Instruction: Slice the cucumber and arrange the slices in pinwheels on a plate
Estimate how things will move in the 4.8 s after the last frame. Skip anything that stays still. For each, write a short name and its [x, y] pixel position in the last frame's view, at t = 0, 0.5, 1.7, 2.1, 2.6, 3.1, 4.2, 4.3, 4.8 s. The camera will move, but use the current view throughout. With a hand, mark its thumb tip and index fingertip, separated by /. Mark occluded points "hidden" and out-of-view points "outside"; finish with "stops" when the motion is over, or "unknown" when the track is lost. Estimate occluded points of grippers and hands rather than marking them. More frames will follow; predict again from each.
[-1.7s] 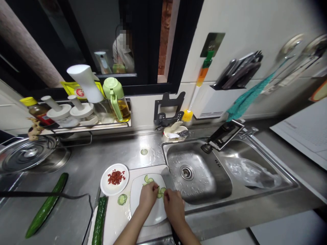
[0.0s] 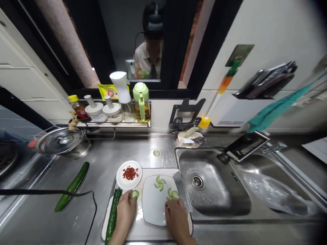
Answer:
cucumber half-slice: hidden [133, 195] [152, 203] [155, 204] [160, 211] [160, 215] [161, 217] [161, 217] [159, 210]
cucumber half-slice: hidden hidden [155, 205] [159, 211] [163, 219] [162, 221] hidden hidden hidden
left hand: [134, 196]/[134, 192] [132, 196]/[132, 196] [151, 193]/[152, 203] [157, 201]/[154, 199] [157, 207]/[159, 207] [157, 208]/[158, 209] [157, 208]/[158, 210] [157, 208]/[158, 210] [145, 199]/[148, 199]
right hand: [168, 206]/[165, 209] [164, 210]/[161, 213] [158, 204]/[156, 206] [163, 210]/[161, 209] [169, 216]/[165, 216] [166, 216]/[164, 218] [167, 227]/[161, 225] [167, 227]/[161, 226] [165, 222]/[161, 220]

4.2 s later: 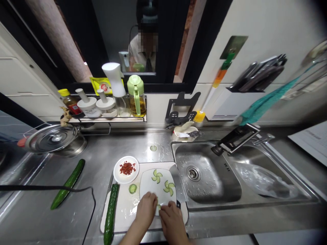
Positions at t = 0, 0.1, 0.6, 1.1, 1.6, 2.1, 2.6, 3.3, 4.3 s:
cucumber half-slice: hidden hidden hidden [132, 188] [135, 187] [138, 188] [151, 194] [153, 197] [155, 207]
cucumber half-slice: hidden hidden hidden hidden hidden hidden [153, 194] [155, 197] [160, 208]
left hand: [154, 199]/[156, 201] [154, 199]/[156, 201] [143, 191]/[145, 191] [131, 189]/[132, 187] [131, 189]/[134, 189] [138, 190]/[138, 191] [152, 193]/[150, 193] [154, 189]/[152, 194] [153, 206]/[155, 208]
right hand: [164, 216]/[159, 215] [164, 216]/[159, 215] [163, 211]/[159, 210] [160, 210]/[155, 210] [161, 210]/[156, 210] [159, 203]/[154, 201] [156, 192]/[154, 194] [158, 194]/[157, 197] [162, 198]/[160, 200]

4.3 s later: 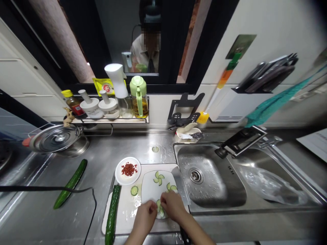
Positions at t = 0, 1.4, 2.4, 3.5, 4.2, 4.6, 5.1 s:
cucumber half-slice: hidden hidden hidden [136, 189] [144, 194] [148, 196] [146, 192]
left hand: [154, 209]/[157, 211] [155, 209]/[158, 211] [149, 206]/[153, 208] [133, 191]/[133, 193] [143, 186]/[145, 190] [149, 191]/[149, 192] [145, 192]/[144, 190]
right hand: [164, 201]/[162, 203] [164, 199]/[164, 201] [169, 202]/[167, 204] [161, 201]/[159, 204] [150, 191]/[149, 193] [152, 194]/[149, 194] [154, 188]/[152, 189]

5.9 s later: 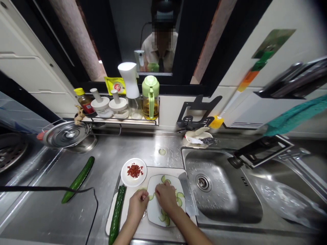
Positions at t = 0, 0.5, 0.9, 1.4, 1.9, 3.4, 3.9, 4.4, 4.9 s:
cucumber half-slice: hidden hidden [140, 193] [141, 194] [143, 198] [152, 196] stops
left hand: [147, 196]/[148, 196] [147, 196]/[148, 196] [140, 194]/[140, 192] [137, 196]/[138, 195] [143, 199]/[142, 201] [150, 193]/[151, 192] [150, 192]/[153, 193] stops
right hand: [157, 190]/[157, 194] [157, 191]/[157, 194] [159, 193]/[159, 196] [163, 203]/[161, 205] [158, 203]/[153, 198] [160, 201]/[158, 200] [158, 199]/[156, 201] stops

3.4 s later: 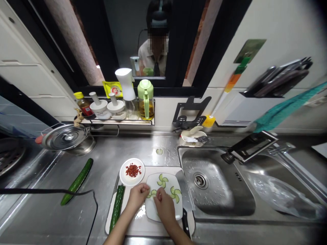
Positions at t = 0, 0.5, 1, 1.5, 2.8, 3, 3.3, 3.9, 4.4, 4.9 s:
small red berry: hidden hidden hidden hidden [131, 170] [131, 170] [141, 183] [153, 194] stops
left hand: [148, 190]/[149, 190] [148, 189]/[151, 190] [148, 188]/[151, 190] [148, 188]/[150, 191] [130, 169]/[132, 169] [129, 171]/[132, 170] [139, 183]/[141, 185] [150, 193]/[152, 197] stops
right hand: [158, 198]/[156, 196] [156, 196]/[154, 198] [156, 197]/[153, 198] [155, 197]/[153, 198] [162, 207]/[159, 208] [163, 207]/[159, 208] [162, 206]/[159, 207] [158, 198]/[153, 196] stops

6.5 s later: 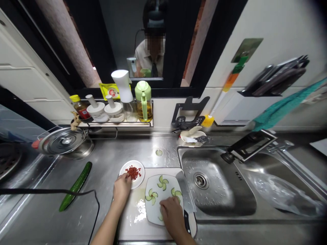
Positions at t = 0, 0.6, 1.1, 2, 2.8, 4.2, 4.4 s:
small red berry: hidden [129, 176] [159, 183] [164, 185] stops
small red berry: hidden hidden hidden hidden hidden [129, 175] [141, 180]
left hand: [129, 177]/[130, 174] [128, 176]/[130, 177] [156, 184]/[158, 183] [161, 184]/[163, 186] [155, 186]/[157, 184] [128, 175]/[128, 176] [140, 180]/[141, 181]
right hand: [165, 205]/[160, 206] [165, 205]/[162, 207] [170, 196]/[166, 197] [169, 188]/[164, 185] [171, 189]/[166, 187] [175, 195]/[171, 195] [182, 196]/[178, 194]

